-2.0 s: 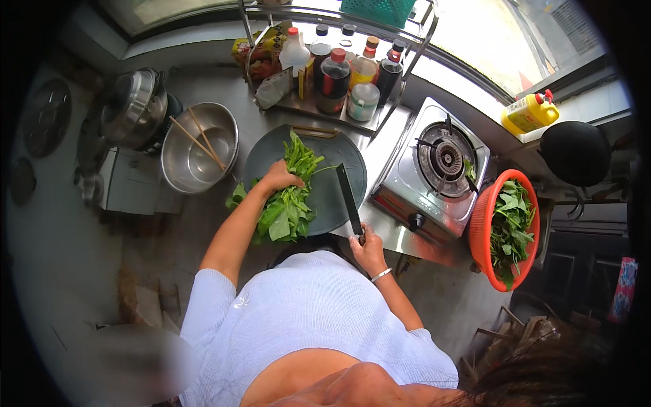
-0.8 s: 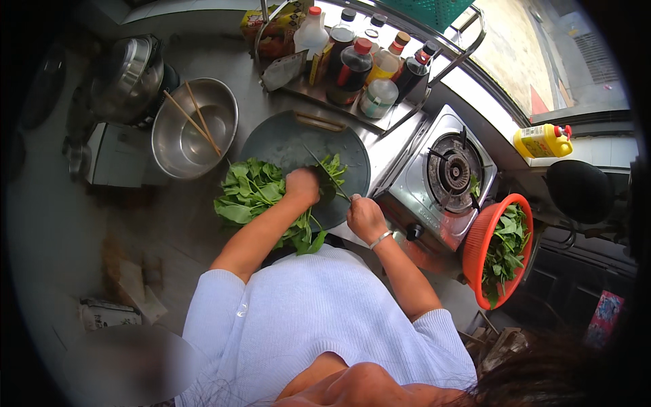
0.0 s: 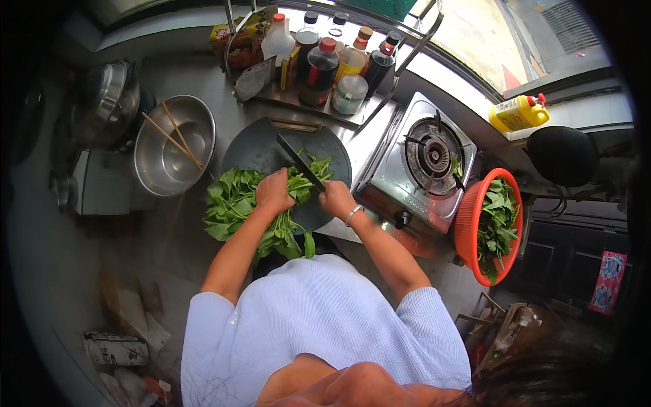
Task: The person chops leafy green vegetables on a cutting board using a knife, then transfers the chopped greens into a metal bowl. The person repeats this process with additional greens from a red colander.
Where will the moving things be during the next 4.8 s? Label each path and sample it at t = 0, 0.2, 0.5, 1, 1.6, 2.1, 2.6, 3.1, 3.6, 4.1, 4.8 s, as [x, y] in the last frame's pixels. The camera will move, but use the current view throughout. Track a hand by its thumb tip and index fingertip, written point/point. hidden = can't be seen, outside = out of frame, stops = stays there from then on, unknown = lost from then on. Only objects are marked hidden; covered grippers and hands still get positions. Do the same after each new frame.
steel cleaver: [301, 164] [322, 159] [329, 164] [338, 174] [307, 171] [297, 159] [306, 174] [300, 165] [294, 154] [304, 179] [292, 164]
left hand: [290, 196]/[284, 177] [289, 194]/[278, 172] [284, 188]/[275, 163] [303, 187]/[289, 156] [304, 192]/[292, 174] [299, 192]/[290, 177] [306, 188]/[295, 172] [299, 192]/[293, 182] [303, 209]/[280, 163] [292, 199]/[282, 177] [294, 199]/[284, 180]
right hand: [323, 195]/[325, 192] [338, 196]/[340, 193] [332, 200]/[336, 199] [348, 210]/[349, 207] [333, 201]/[336, 201] [319, 189]/[323, 191] [332, 204]/[335, 202] [325, 192]/[325, 195] [320, 187]/[322, 189] [330, 208]/[333, 207] [318, 193]/[320, 193]

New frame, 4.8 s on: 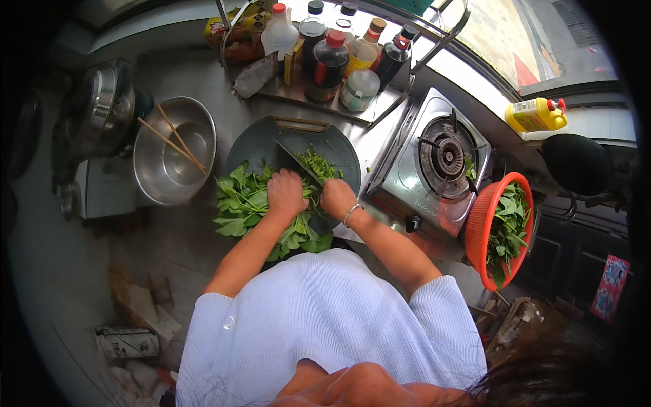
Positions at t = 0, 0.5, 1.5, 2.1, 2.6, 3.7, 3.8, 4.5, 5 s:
steel cleaver: [299, 164] [310, 187] [306, 184] [297, 172] [312, 173] [314, 185] [312, 184] [309, 176] [313, 172]
left hand: [302, 201]/[291, 182] [301, 196]/[295, 181] [306, 196]/[293, 182] [305, 201]/[292, 185] [302, 199]/[288, 179] [300, 209]/[275, 170] [299, 209]/[276, 174] [297, 205]/[281, 182] [297, 202]/[282, 181]
right hand: [326, 194]/[328, 194] [342, 217]/[343, 217] [339, 218]/[340, 217] [324, 200]/[326, 200] [337, 198]/[340, 197] [338, 210]/[340, 209] [337, 211]/[340, 210] [336, 204]/[336, 206] [337, 203]/[338, 201]

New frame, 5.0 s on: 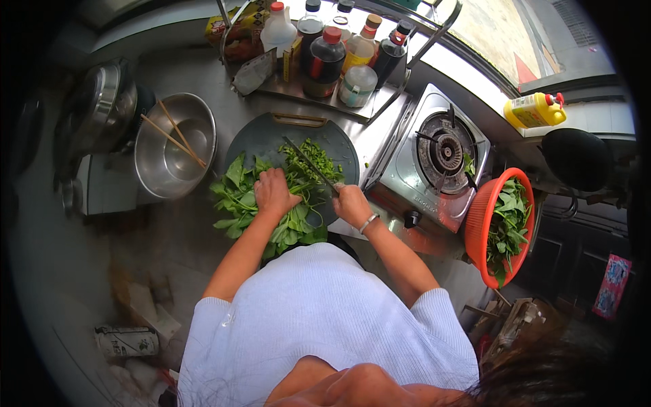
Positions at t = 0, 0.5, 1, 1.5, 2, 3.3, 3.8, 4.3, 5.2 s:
steel cleaver: [311, 166] [294, 176] [288, 168] [294, 170] [293, 177] [289, 184] [291, 184] [283, 169] [285, 177]
bunch of leafy greens: [261, 205] [258, 204] [259, 204] [260, 204] [258, 205] [254, 205] [248, 201] [252, 201] [251, 205]
left hand: [295, 196]/[280, 175] [297, 193]/[284, 176] [300, 193]/[284, 177] [299, 193]/[282, 176] [302, 191]/[286, 176] [294, 214]/[267, 181] [287, 205]/[273, 179] [290, 207]/[277, 183] [288, 202]/[273, 181]
right hand: [334, 197]/[336, 194] [331, 204]/[332, 204] [320, 196]/[322, 198] [322, 193]/[325, 192] [329, 207]/[331, 208] [324, 211]/[327, 209] [326, 208]/[329, 210] [314, 191]/[317, 192] [323, 202]/[324, 204]

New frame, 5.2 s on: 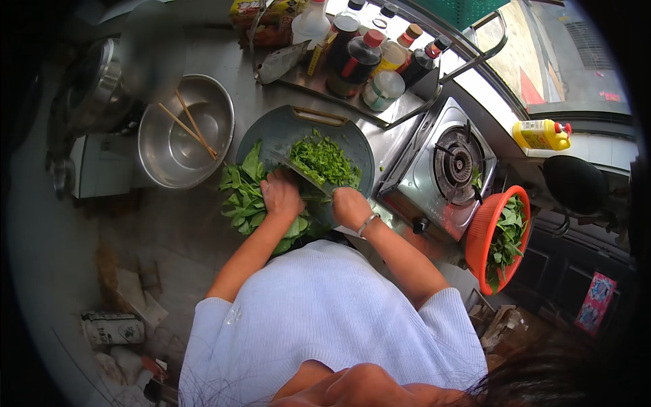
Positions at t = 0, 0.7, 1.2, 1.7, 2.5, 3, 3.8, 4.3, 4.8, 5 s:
steel cleaver: [300, 173] [312, 184] [299, 177] [311, 171] [299, 180] [306, 160] [290, 192] [297, 179] [296, 170] [303, 179]
left hand: [298, 199]/[286, 176] [304, 198]/[286, 178] [304, 199]/[290, 177] [306, 195]/[286, 175] [300, 204]/[281, 182] [300, 198]/[278, 174] [285, 192]/[276, 182] stops
right hand: [337, 203]/[338, 204] [344, 210]/[346, 208] [333, 203]/[334, 204] [335, 196]/[336, 193] [333, 201]/[335, 201] [334, 189]/[335, 186] [331, 215]/[332, 209] [334, 203]/[336, 203] [324, 188]/[325, 186] [334, 199]/[336, 198]

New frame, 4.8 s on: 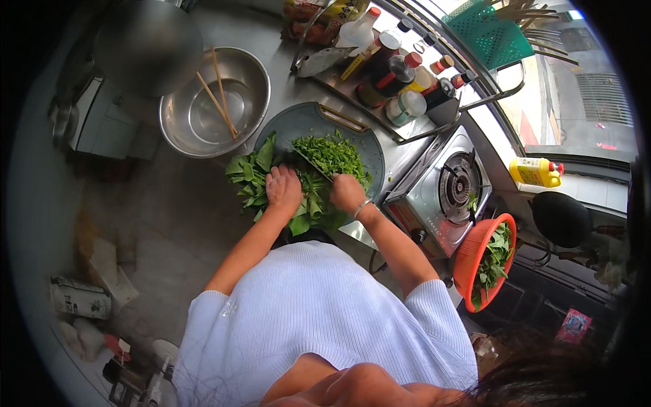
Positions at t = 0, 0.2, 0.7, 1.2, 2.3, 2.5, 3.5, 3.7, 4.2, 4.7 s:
steel cleaver: [310, 167] [317, 176] [304, 174] [316, 176] [316, 183] [311, 181] [320, 166] [356, 178] [348, 209] [337, 219]
bunch of leafy greens: [275, 186] [275, 187] [274, 190] [277, 191] [274, 193] [277, 193] [282, 193] [287, 196] [282, 191] [274, 194]
left hand: [293, 185]/[289, 174] [291, 184]/[288, 172] [295, 186]/[289, 178] [298, 190]/[287, 174] [306, 191]/[290, 176] [308, 189]/[291, 171] [303, 194]/[295, 182] [323, 206]/[289, 179] [298, 203]/[280, 169] [296, 202]/[286, 171]
right hand: [334, 189]/[335, 187] [344, 200]/[346, 200] [337, 198]/[339, 198] [343, 197]/[344, 196] [346, 206]/[347, 205] [345, 207]/[346, 208] [345, 198]/[347, 196] [367, 214]/[369, 213] [366, 243]/[369, 244] [360, 249]/[361, 247]

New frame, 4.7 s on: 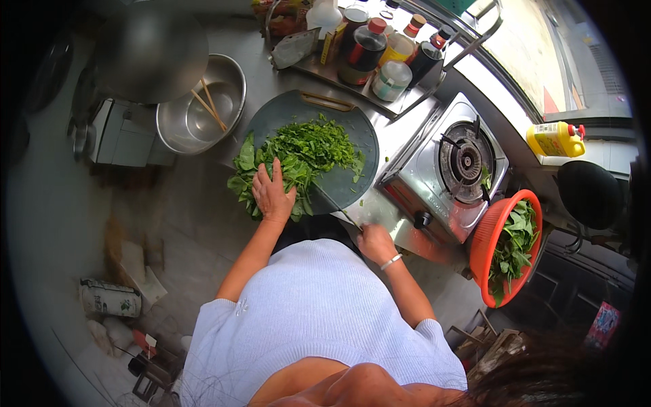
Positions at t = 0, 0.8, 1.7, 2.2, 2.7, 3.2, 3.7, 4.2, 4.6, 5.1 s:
steel cleaver: [334, 205] [292, 168] [298, 172] [287, 160] [299, 174] [289, 163] [299, 156] [301, 155] [288, 166] [294, 166]
bunch of leafy greens: [267, 182] [262, 181] [262, 178] [262, 181] [262, 181] [260, 179] [274, 187] [277, 193] stops
left hand: [291, 189]/[275, 159] [297, 183]/[298, 170] [297, 181]/[297, 171] [297, 186]/[294, 176] [288, 183]/[290, 174] [288, 185]/[291, 178] [283, 186]/[269, 160] [285, 183]/[284, 172] [298, 188]/[297, 178] [295, 183]/[294, 179]
right hand: [359, 235]/[362, 233] [327, 193]/[331, 193] [337, 196]/[338, 197] [320, 179]/[323, 178] [336, 197]/[338, 198] [323, 184]/[326, 183] [325, 182]/[328, 180] [325, 186]/[328, 181] [328, 190]/[331, 187] [329, 184]/[333, 185]

